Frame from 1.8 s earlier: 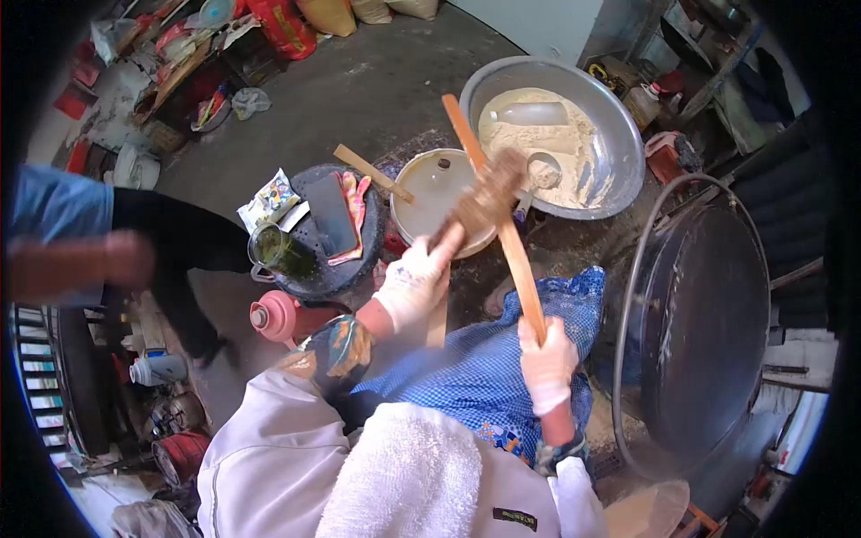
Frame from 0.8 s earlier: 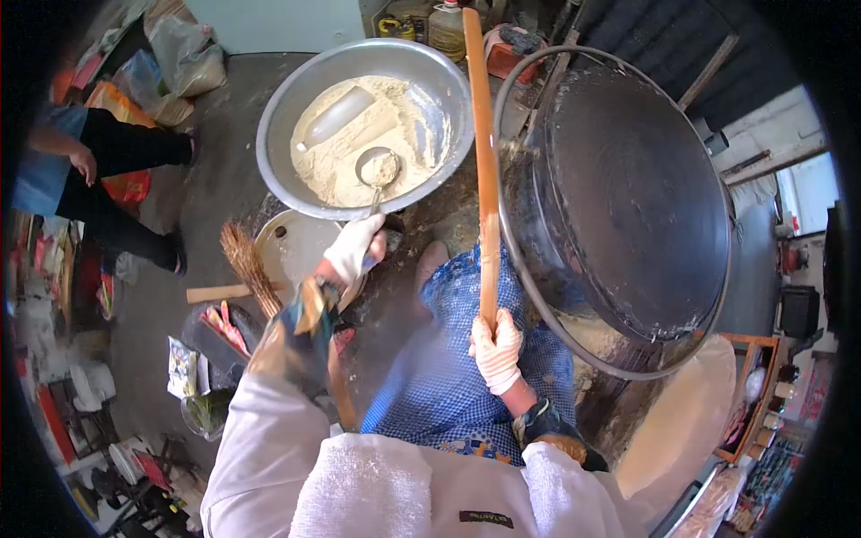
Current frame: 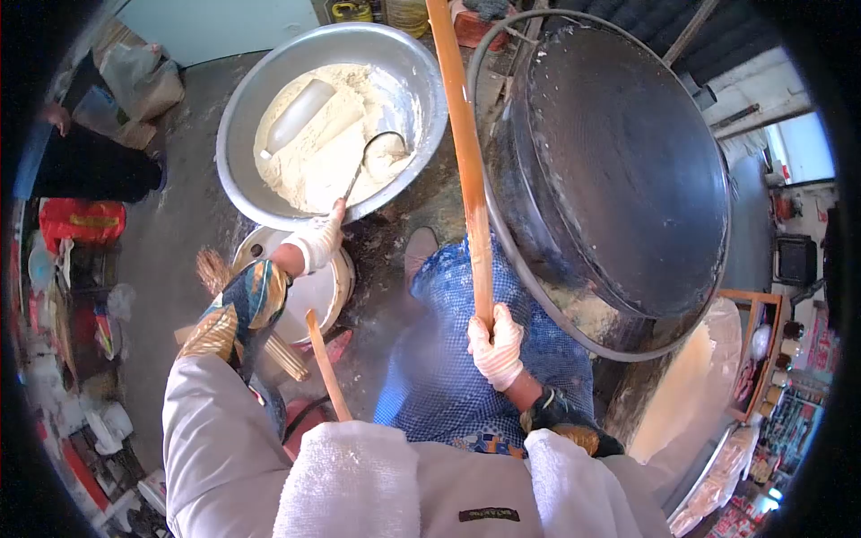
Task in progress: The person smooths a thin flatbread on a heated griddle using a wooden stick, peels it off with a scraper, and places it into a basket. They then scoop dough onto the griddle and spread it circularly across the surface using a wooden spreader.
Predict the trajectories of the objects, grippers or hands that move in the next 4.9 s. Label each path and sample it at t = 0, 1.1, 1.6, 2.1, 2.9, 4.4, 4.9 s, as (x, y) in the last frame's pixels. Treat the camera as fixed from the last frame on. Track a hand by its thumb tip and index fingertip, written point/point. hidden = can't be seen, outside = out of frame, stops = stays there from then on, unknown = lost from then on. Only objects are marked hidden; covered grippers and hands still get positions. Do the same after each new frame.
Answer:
long wooden spreader stick: (468, 161) (627, 234) (718, 269) (742, 290) (715, 273) (656, 271) (659, 272)
metal ladle with blue handle: (366, 168) (298, 238) (496, 222) (671, 265) (631, 269) (327, 219) (327, 219)
lump of pale dough: (386, 156) (316, 207) (593, 158) (724, 248) (662, 286) (669, 278) (664, 272)
round rotating griddle with ring rail: (623, 175) (623, 175) (623, 175) (623, 175) (623, 175) (619, 161) (613, 160)
left hand: (341, 227)/(333, 200) (295, 276)/(294, 283) (468, 315)/(473, 319) (629, 364)/(619, 294) (535, 289)/(590, 283) (574, 361)/(590, 334) (570, 356)/(584, 328)
right hand: (468, 320)/(478, 321) (583, 362)/(579, 362) (638, 330)/(635, 329) (670, 335)/(663, 327) (663, 321)/(657, 323) (648, 350)/(651, 352) (650, 349)/(653, 354)

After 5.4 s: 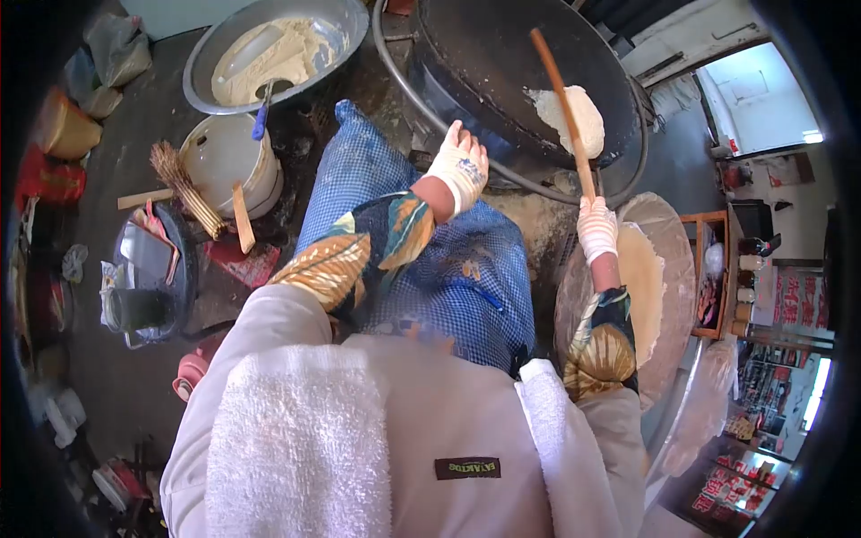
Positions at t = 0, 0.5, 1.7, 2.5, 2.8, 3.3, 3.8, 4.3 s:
long wooden spreader stick: (569, 116) (590, 122) (604, 140) (576, 104) (588, 110) (587, 116) (564, 109) (591, 118)
lump of pale dough: (576, 121) (583, 122) (610, 132) (599, 124) (599, 122) (596, 121) (590, 121) (597, 120)
round rotating griddle with ring rail: (522, 70) (524, 66) (540, 73) (538, 66) (533, 65) (527, 65) (522, 74) (523, 67)
left hand: (473, 172)/(478, 144) (456, 156)/(455, 130) (406, 121)/(414, 87) (451, 149)/(451, 122) (430, 131)/(429, 105) (474, 175)/(485, 148) (450, 150)/(453, 130) (422, 124)/(422, 104)
right hand: (589, 196)/(597, 208) (593, 196)/(599, 208) (604, 209)/(606, 218) (593, 190)/(597, 200) (597, 191)/(603, 201) (594, 193)/(602, 202) (592, 197)/(599, 207) (598, 188)/(604, 198)

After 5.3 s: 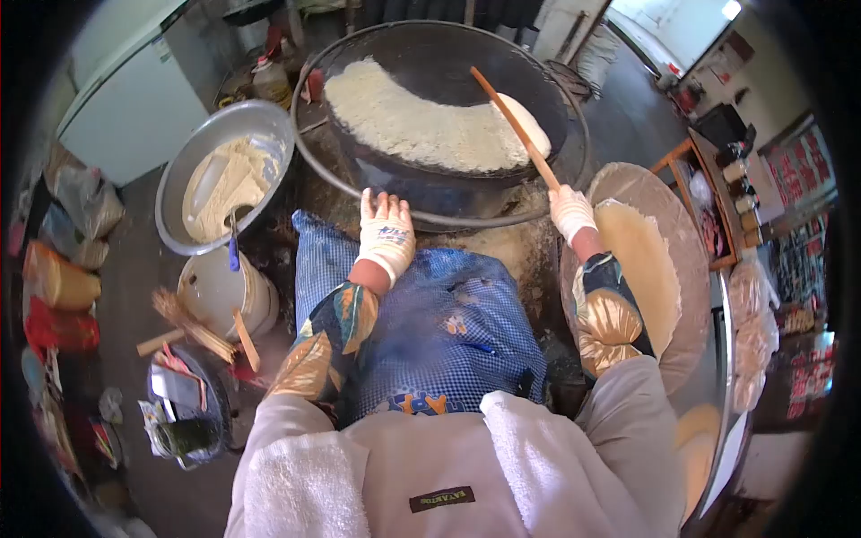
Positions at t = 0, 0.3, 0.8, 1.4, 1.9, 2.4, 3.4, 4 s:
long wooden spreader stick: (519, 130) (524, 126) (526, 149) (479, 151) (521, 130) (507, 135) (532, 148) (521, 138)
round rotating griddle with ring rail: (441, 102) (467, 102) (474, 106) (459, 105) (444, 111) (437, 113) (441, 119) (460, 104)
left hand: (405, 229)/(399, 201) (397, 225)/(388, 197) (357, 210)/(349, 183) (394, 224)/(390, 200) (356, 211)/(353, 185) (430, 236)/(423, 212) (381, 220)/(375, 200) (423, 235)/(418, 208)
right hand: (549, 193)/(559, 199) (550, 197)/(553, 201) (554, 210)/(555, 212) (544, 210)/(554, 216) (555, 191)/(564, 198) (546, 198)/(556, 205) (563, 206)/(573, 212) (553, 202)/(561, 208)

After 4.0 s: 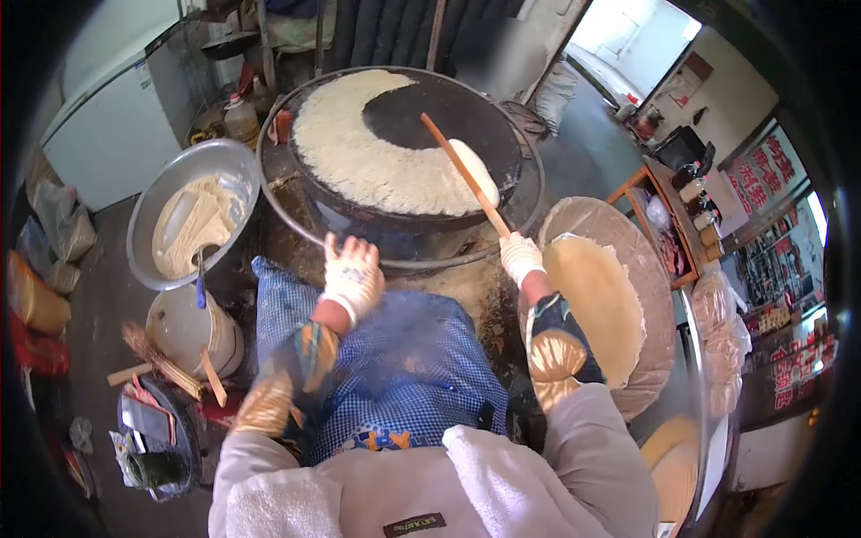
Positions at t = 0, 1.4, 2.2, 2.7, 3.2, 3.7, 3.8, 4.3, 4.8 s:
long wooden spreader stick: (467, 176) (472, 171) (454, 182) (463, 168) (473, 176) (471, 164) (448, 187) (487, 167) (468, 179)
lump of pale dough: (475, 174) (481, 171) (473, 172) (475, 171) (480, 171) (483, 167) (479, 170) (493, 166) (492, 170)
round rotating griddle with ring rail: (405, 145) (413, 142) (408, 146) (393, 156) (393, 153) (403, 146) (410, 143) (423, 145) (435, 140)
left hand: (370, 273)/(365, 247) (378, 279)/(371, 252) (340, 259)/(324, 234) (311, 245)/(306, 219) (367, 275)/(365, 249) (340, 261)/(338, 237) (335, 256)/(333, 233) (313, 243)/(309, 222) (337, 233)/(335, 218)
right hand: (499, 236)/(508, 243) (502, 234)/(511, 240) (498, 245)/(508, 250) (502, 233)/(514, 237) (512, 237)/(522, 243) (510, 222)/(519, 227) (509, 239)/(517, 242) (523, 225)/(530, 230) (521, 236)/(528, 241)

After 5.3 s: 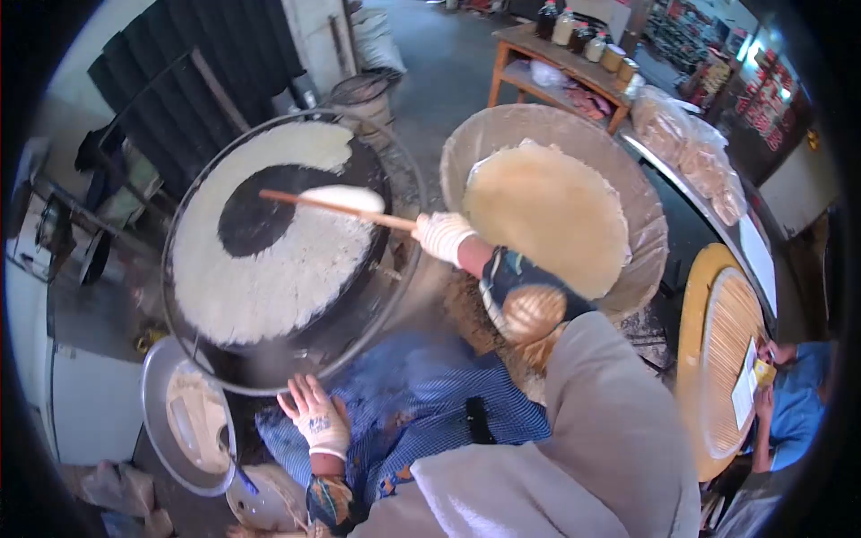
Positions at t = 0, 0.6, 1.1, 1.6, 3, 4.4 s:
long wooden spreader stick: (343, 211) (331, 220) (310, 224) (331, 211) (307, 247) (318, 227)
lump of pale dough: (343, 199) (339, 211) (332, 217) (341, 205) (303, 235) (292, 223)
round rotating griddle with ring rail: (280, 233) (257, 259) (261, 285) (262, 297) (254, 253) (275, 284)
left hand: (335, 401)/(307, 376) (281, 402)/(261, 389) (264, 398)/(245, 384) (340, 385)/(327, 363) (328, 387)/(307, 369) (249, 389)/(233, 377)
right hand: (413, 236)/(425, 235) (407, 244)/(420, 237) (395, 244)/(410, 237) (403, 235)/(417, 229) (391, 255)/(405, 246) (401, 243)/(416, 234)

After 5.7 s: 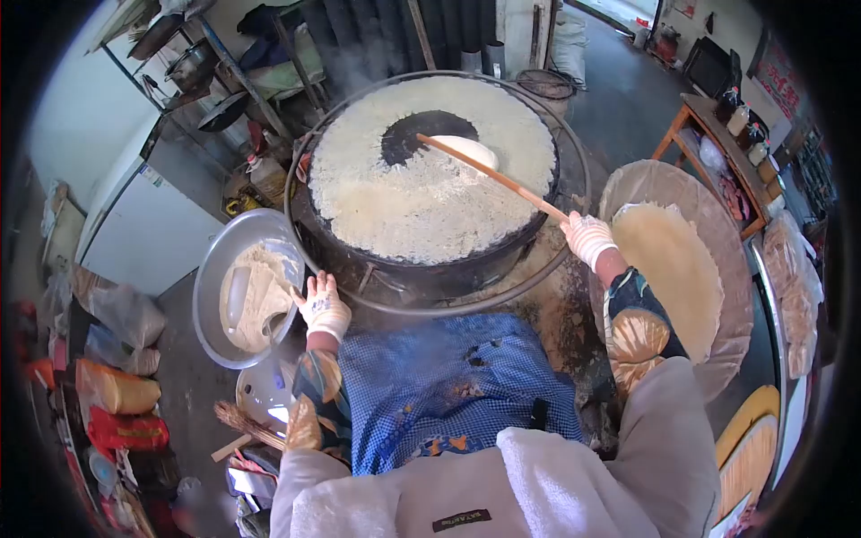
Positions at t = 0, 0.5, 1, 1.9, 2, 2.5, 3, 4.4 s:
long wooden spreader stick: (495, 175) (466, 191) (487, 171) (488, 172) (488, 165) (485, 177) (498, 173) (479, 202)
round rotating griddle with ring rail: (433, 171) (431, 168) (403, 183) (393, 194) (394, 192) (405, 182) (437, 169) (437, 176)
left hand: (336, 303)/(329, 278) (419, 336)/(407, 307) (346, 310)/(336, 289) (427, 334)/(423, 311) (412, 334)/(406, 311) (343, 308)/(335, 288) (432, 326)/(426, 310) (415, 326)/(406, 311)
right hand: (562, 225)/(572, 226) (543, 235)/(555, 234) (558, 221)/(570, 218) (551, 223)/(563, 222) (551, 219)/(563, 218) (555, 223)/(568, 222) (555, 231)/(562, 234) (562, 247)/(571, 246)

